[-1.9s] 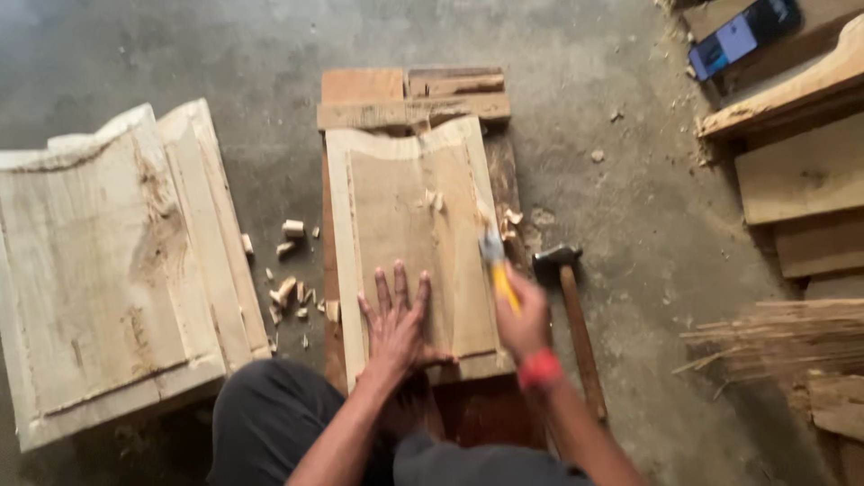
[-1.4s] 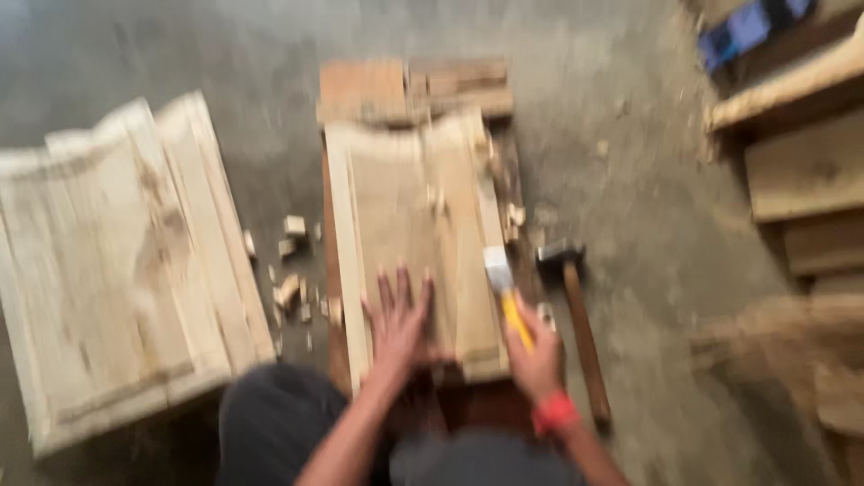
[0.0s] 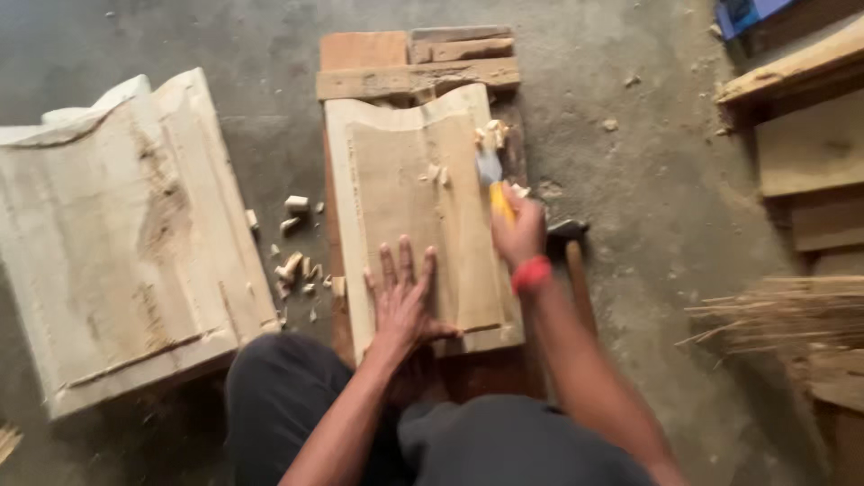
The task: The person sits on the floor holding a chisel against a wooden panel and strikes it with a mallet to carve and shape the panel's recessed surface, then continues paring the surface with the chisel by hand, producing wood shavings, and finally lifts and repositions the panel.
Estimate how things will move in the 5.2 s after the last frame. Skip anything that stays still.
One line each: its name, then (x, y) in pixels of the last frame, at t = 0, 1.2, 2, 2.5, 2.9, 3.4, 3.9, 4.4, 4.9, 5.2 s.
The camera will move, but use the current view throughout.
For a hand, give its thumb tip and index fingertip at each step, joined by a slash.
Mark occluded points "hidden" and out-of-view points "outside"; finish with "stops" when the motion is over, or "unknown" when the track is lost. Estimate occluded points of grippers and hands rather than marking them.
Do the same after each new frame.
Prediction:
yellow-handled chisel: (495, 186) (501, 224) (493, 174) (493, 169) (533, 125) (545, 301) (547, 279) (552, 286) (495, 232) (494, 248)
pale carved wooden panel: (421, 223) (421, 223) (421, 223) (421, 223) (421, 223) (421, 223) (423, 229) (436, 233) (434, 224) (432, 221)
left hand: (461, 340)/(430, 247) (459, 339)/(429, 246) (461, 342)/(431, 248) (461, 339)/(432, 245) (462, 340)/(431, 246) (447, 298)/(408, 237) (372, 273)/(350, 270) (388, 281)/(365, 278) (382, 249)/(347, 225) (387, 263)/(352, 241)
right hand: (495, 233)/(501, 213) (500, 243)/(508, 221) (494, 196)/(503, 174) (487, 167)/(494, 146) (524, 158)/(544, 124) (537, 330)/(544, 312) (544, 311)/(544, 295) (549, 315)/(551, 302) (494, 265)/(498, 253) (491, 274)/(508, 255)

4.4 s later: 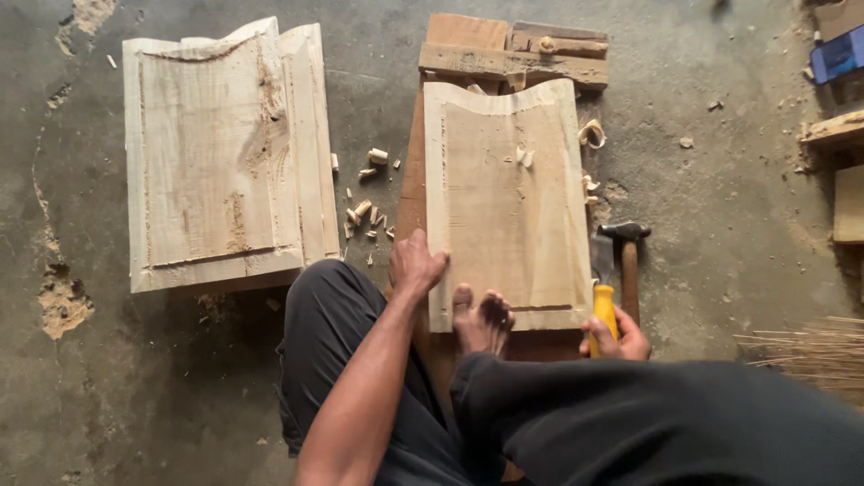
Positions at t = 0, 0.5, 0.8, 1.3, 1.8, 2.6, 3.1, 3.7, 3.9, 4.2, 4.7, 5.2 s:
yellow-handled chisel: (602, 289) (556, 226) (550, 243) (546, 251) (557, 213) (448, 368) (437, 375) (431, 364) (433, 364) (433, 346) (433, 368) (431, 361)
left hand: (444, 250)/(422, 244) (446, 218)/(418, 189) (446, 233)/(418, 206) (444, 239)/(415, 215) (452, 225)/(423, 196) (463, 204)/(445, 162) (477, 214)/(477, 160) (494, 290)/(534, 238) (492, 293)/(530, 241) (490, 289)/(529, 241) (513, 257)/(528, 239) (511, 261)/(528, 240)
right hand: (595, 316)/(597, 306) (550, 256)/(554, 247) (544, 265)/(561, 253) (540, 273)/(566, 247) (547, 239)/(570, 219) (435, 401)/(457, 368) (427, 407)/(448, 378) (417, 396)/(438, 371) (421, 394)/(441, 369) (426, 364)/(443, 340) (424, 400)/(443, 373) (426, 373)/(442, 349)

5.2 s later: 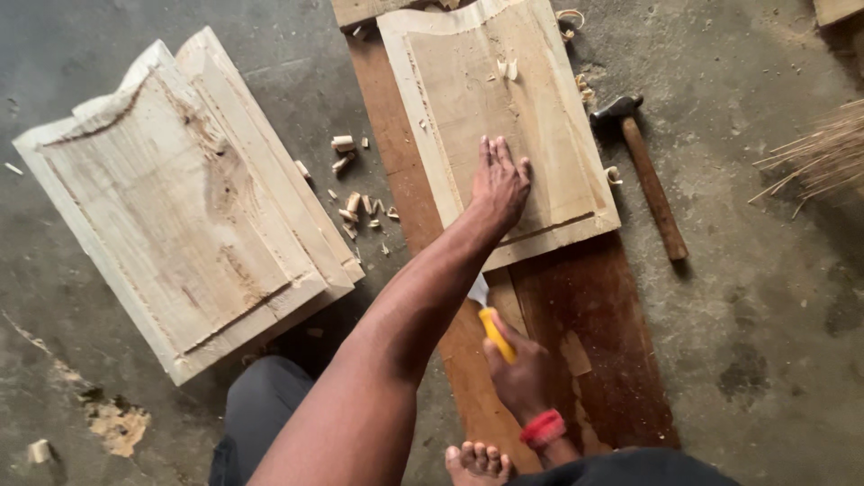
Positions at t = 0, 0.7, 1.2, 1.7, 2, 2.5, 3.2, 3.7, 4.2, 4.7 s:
yellow-handled chisel: (486, 312) (492, 319) (485, 312) (477, 294) (483, 296) (492, 300) (488, 289) (489, 288) (486, 276) (483, 272)
left hand: (515, 184)/(523, 156) (514, 180)/(521, 152) (514, 177)/(521, 150) (515, 180)/(521, 153) (503, 209)/(518, 160) (486, 299)/(514, 311) (482, 273)/(507, 289) (487, 283)/(510, 306) (484, 274)/(508, 298) (483, 267)/(508, 293)
right hand: (487, 325)/(490, 296) (495, 345)/(500, 314) (487, 341)/(492, 311) (480, 322)/(486, 291) (486, 330)/(494, 302) (495, 325)/(497, 297) (488, 300)/(490, 276) (496, 315)/(496, 289) (493, 306)/(495, 280) (489, 300)/(492, 274)

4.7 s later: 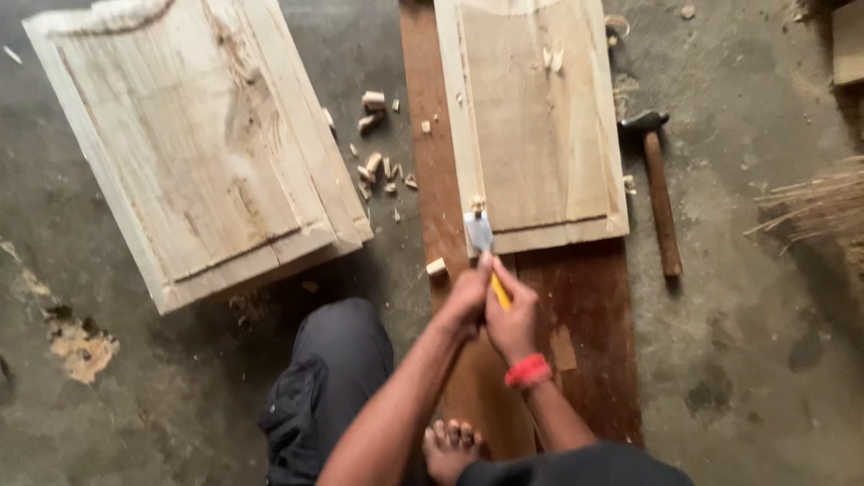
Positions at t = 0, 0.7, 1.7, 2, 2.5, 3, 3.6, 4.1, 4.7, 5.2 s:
yellow-handled chisel: (487, 259) (486, 237) (488, 245) (491, 259) (488, 246) (487, 250) (487, 257) (488, 251) (484, 226) (486, 225)
left hand: (487, 255)/(507, 284) (487, 226)/(509, 248) (488, 245)/(504, 275) (491, 255)/(507, 285) (488, 235)/(505, 262) (487, 246)/(503, 277) (490, 240)/(506, 269) (487, 244)/(503, 274) (484, 210)/(494, 244) (484, 216)/(499, 250)
right hand: (490, 286)/(496, 262) (488, 265)/(494, 234) (493, 273)/(497, 248) (496, 285)/(498, 262) (490, 262)/(492, 243) (492, 276)/(495, 252) (492, 272)/(496, 248) (492, 273)/(495, 249) (487, 238)/(491, 215) (491, 248)/(494, 226)

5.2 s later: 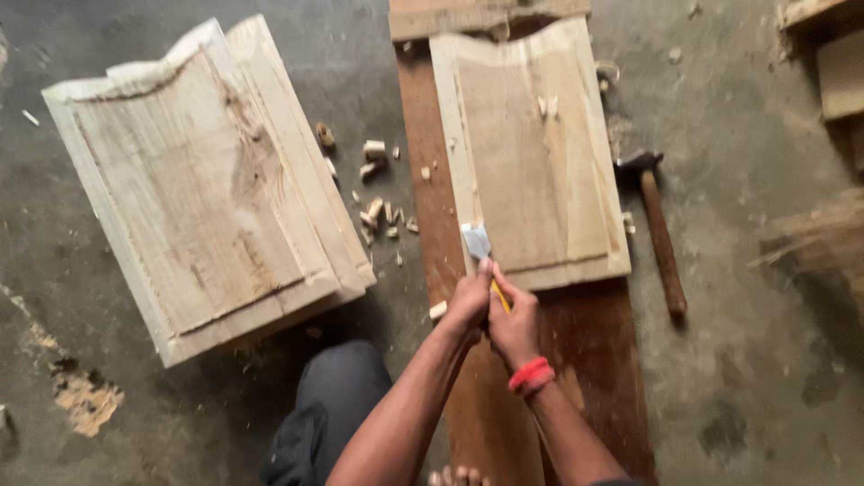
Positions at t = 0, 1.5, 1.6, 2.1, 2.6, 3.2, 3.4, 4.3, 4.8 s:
yellow-handled chisel: (487, 265) (482, 223) (484, 228) (488, 246) (481, 217) (481, 210) (482, 227) (483, 216) (485, 224)
left hand: (485, 256)/(501, 289) (489, 200)/(506, 232) (489, 212)/(507, 245) (489, 234)/(509, 266) (489, 191)/(495, 225) (485, 200)/(499, 236) (486, 204)/(497, 235) (485, 205)/(502, 242) (488, 198)/(503, 233)
right hand: (493, 288)/(496, 265) (485, 231)/(488, 212) (488, 246)/(490, 224) (495, 274)/(499, 251) (481, 223)/(484, 206) (487, 233)/(489, 216) (486, 234)/(490, 216) (490, 244)/(495, 224) (488, 231)/(489, 208)

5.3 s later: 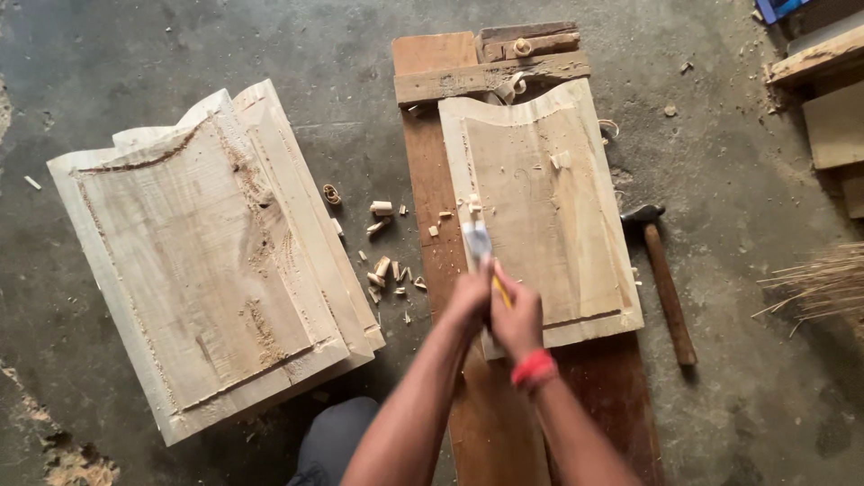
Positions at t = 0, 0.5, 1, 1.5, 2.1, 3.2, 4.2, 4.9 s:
yellow-handled chisel: (487, 263) (481, 231) (482, 228) (480, 210) (467, 148) (479, 218) (482, 233) (477, 202)
left hand: (493, 239)/(501, 272) (487, 211)/(501, 244) (485, 208)/(502, 240) (489, 189)/(487, 221) (504, 300)/(472, 248) (503, 359)/(468, 291) (505, 374)/(467, 299) (507, 368)/(467, 295)
right hand: (488, 266)/(489, 251) (479, 236)/(484, 215) (485, 244)/(487, 225) (478, 211)/(479, 198) (468, 159)/(470, 145) (484, 238)/(490, 217) (482, 243)/(489, 222) (484, 225)/(488, 207)

